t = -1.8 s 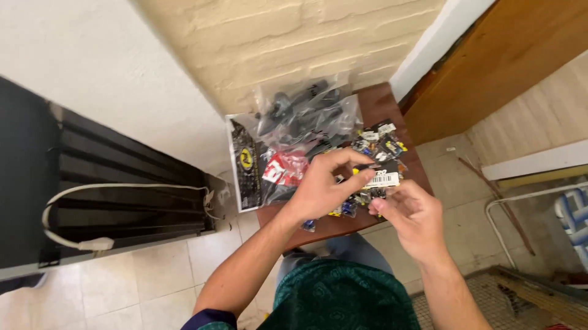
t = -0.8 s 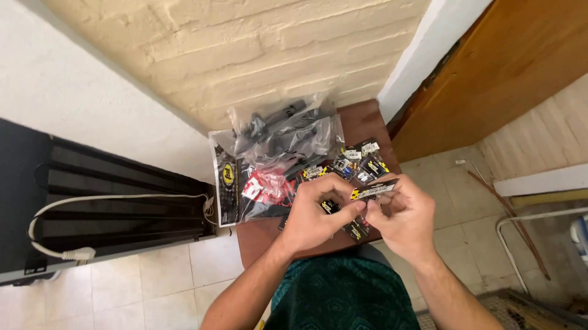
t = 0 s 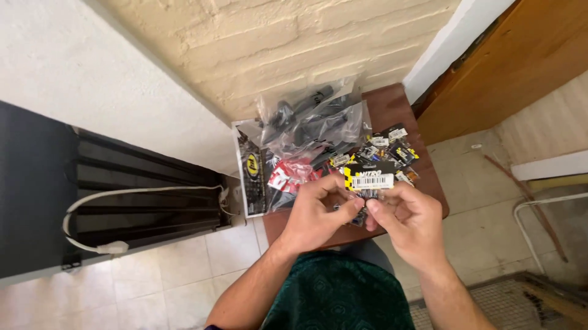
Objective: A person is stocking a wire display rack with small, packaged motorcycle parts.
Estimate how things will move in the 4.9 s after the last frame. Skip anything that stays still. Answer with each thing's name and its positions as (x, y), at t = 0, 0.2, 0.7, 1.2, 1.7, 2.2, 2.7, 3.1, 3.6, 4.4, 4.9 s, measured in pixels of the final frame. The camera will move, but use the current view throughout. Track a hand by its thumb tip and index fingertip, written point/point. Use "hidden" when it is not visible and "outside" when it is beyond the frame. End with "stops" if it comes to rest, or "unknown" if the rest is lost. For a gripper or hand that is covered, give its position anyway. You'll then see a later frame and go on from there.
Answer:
Nitro packet of metal caps with barcode label: (369, 185) (366, 185) (391, 164) (462, 154) (470, 168) outside outside outside outside outside outside
left hand: (362, 204)/(356, 199) (356, 203)/(352, 199) (386, 189)/(370, 192) (477, 175)/(461, 189) (490, 191)/(476, 210) outside outside outside outside outside outside
right hand: (372, 204)/(374, 202) (366, 205)/(370, 208) (393, 188)/(397, 187) (471, 175)/(468, 178) (486, 187)/(466, 183) outside outside outside outside outside outside

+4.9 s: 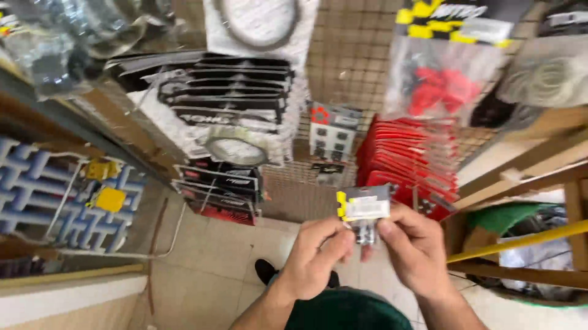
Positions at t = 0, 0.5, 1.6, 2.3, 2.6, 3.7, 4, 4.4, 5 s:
Nitro packet of metal caps with barcode label: (364, 213) (377, 220) (397, 41) outside outside hidden hidden hidden hidden
left hand: (351, 232)/(347, 255) (367, 227)/(376, 252) (313, 205)/(306, 210) (320, 247)/(323, 241) (321, 249)/(318, 243) (287, 329)/(284, 329) outside outside outside
right hand: (383, 225)/(373, 232) (394, 229)/(379, 245) outside/(422, 54) outside outside outside outside outside outside

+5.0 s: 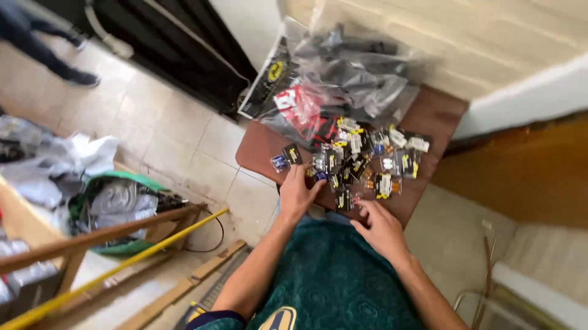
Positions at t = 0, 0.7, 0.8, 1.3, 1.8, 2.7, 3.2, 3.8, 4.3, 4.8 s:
small black Nitro packet of silver caps: hidden hidden hidden hidden (396, 138) (329, 153) (340, 216) (289, 253) outside outside
left hand: (324, 182)/(311, 167) (329, 172)/(328, 155) (327, 164)/(326, 153) (321, 169)/(322, 158) (311, 165)/(313, 157) (325, 139)/(327, 140) (348, 211)/(346, 206) (286, 266)/(284, 259) outside outside
right hand: (354, 223)/(357, 204) (341, 202)/(356, 192) (342, 199)/(352, 192) (376, 142)/(394, 140) (385, 137)/(391, 138) (334, 169)/(342, 157) (333, 232)/(335, 220) (291, 267)/(293, 257) outside outside

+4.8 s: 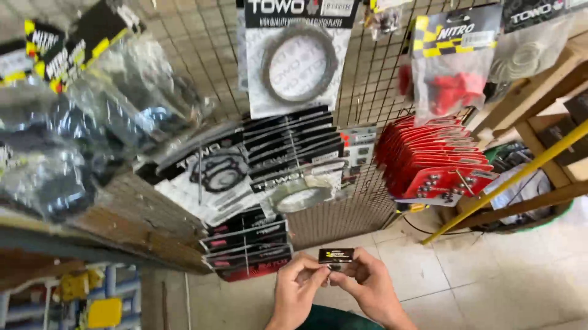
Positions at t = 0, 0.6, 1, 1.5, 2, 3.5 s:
small black Nitro packet of silver caps: (335, 260) (343, 231) (358, 219) (384, 199) (405, 171) outside
left hand: (327, 269)/(325, 274) (337, 236)/(335, 236) (358, 224)/(358, 223) (391, 209)/(386, 204) (402, 182)/(398, 186) (376, 59)/(363, 23)
right hand: (332, 276)/(342, 271) (345, 247)/(362, 242) (365, 230)/(371, 230) (396, 210)/(395, 207) (426, 179)/(421, 184) (396, 11)/(410, 22)

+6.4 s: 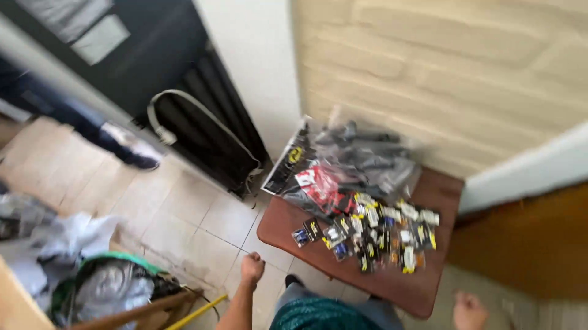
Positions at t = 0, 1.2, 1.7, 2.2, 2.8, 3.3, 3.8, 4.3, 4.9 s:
small black Nitro packet of blue caps: (307, 233) (326, 230) (327, 247) (326, 256) (351, 262) (304, 228) (300, 214) stops
small black Nitro packet of orange caps: (404, 258) (404, 258) (404, 258) (404, 258) (404, 258) (404, 258) (404, 258) (402, 235) (392, 253)
left hand: (259, 264)/(257, 263) (315, 240)/(314, 229) (314, 258)/(315, 246) (321, 257)/(318, 251) (350, 269)/(347, 261) (301, 238)/(299, 236) (306, 255)/(301, 235) (376, 275)/(376, 263) (406, 256)/(396, 248)
right hand: (467, 296)/(461, 306) (321, 247)/(323, 241) (324, 256)/(326, 256) (326, 259)/(331, 259) (361, 269)/(366, 267) (357, 286)/(357, 283) (404, 268)/(406, 259) (394, 247)/(397, 229) (401, 269)/(404, 249)

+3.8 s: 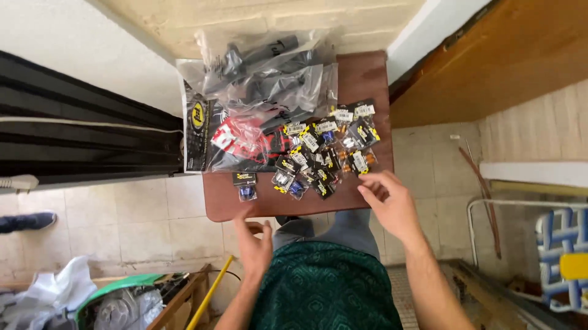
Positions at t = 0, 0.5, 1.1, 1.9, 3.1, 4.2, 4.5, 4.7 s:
small black Nitro packet of orange caps: (358, 161) (349, 147) (344, 181) (287, 303) outside outside outside outside
left hand: (265, 222)/(250, 205) (338, 204)/(334, 194) (356, 182)/(345, 178) outside outside outside outside outside
right hand: (360, 190)/(358, 180) (345, 165)/(341, 146) (357, 193)/(353, 173) (294, 289)/(285, 293) outside outside outside outside

